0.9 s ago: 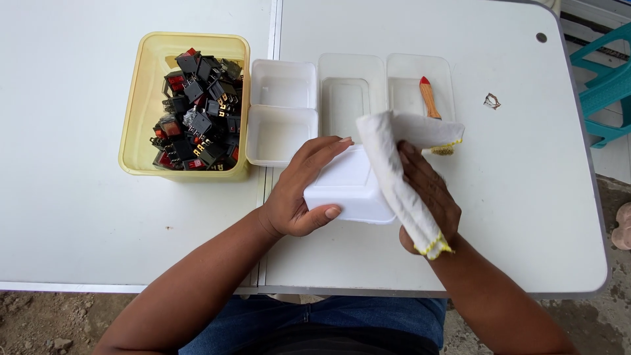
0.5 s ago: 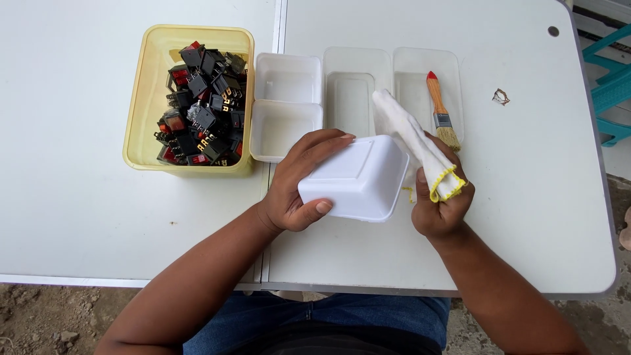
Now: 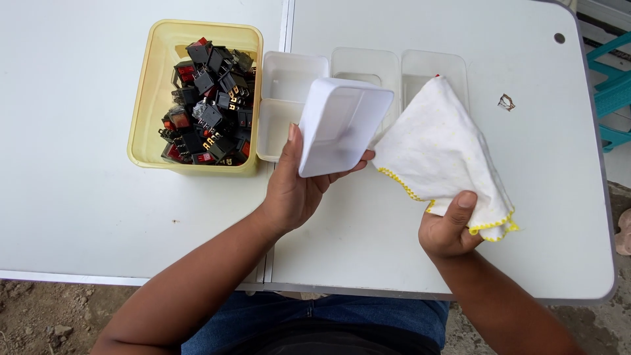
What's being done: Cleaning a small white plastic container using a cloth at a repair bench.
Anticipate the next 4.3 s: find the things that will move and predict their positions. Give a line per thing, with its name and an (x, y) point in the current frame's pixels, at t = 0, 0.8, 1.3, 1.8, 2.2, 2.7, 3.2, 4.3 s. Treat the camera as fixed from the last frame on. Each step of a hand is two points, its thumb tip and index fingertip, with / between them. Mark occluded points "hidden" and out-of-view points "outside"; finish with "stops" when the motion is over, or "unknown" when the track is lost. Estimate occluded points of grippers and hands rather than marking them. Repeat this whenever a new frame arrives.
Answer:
small white plastic container: (342, 127) (368, 152) (370, 152) (370, 152) (361, 146) (376, 190) (372, 196) (407, 203)
white cloth with yellow trim: (444, 158) (382, 194) (378, 201) (379, 198) (417, 181) (414, 162) (415, 181) (439, 173)
left hand: (293, 122)/(351, 117) (352, 169)/(357, 115) (350, 177)/(348, 119) (352, 178)/(344, 116) (341, 173)/(339, 109) (365, 199)/(379, 156) (370, 211)/(377, 152) (370, 268)/(397, 158)
right hand: (466, 194)/(505, 173) (364, 210)/(358, 180) (357, 208)/(355, 179) (359, 204)/(357, 180) (437, 185)/(430, 152) (451, 217)/(422, 161) (426, 233)/(420, 201) (459, 188)/(456, 192)

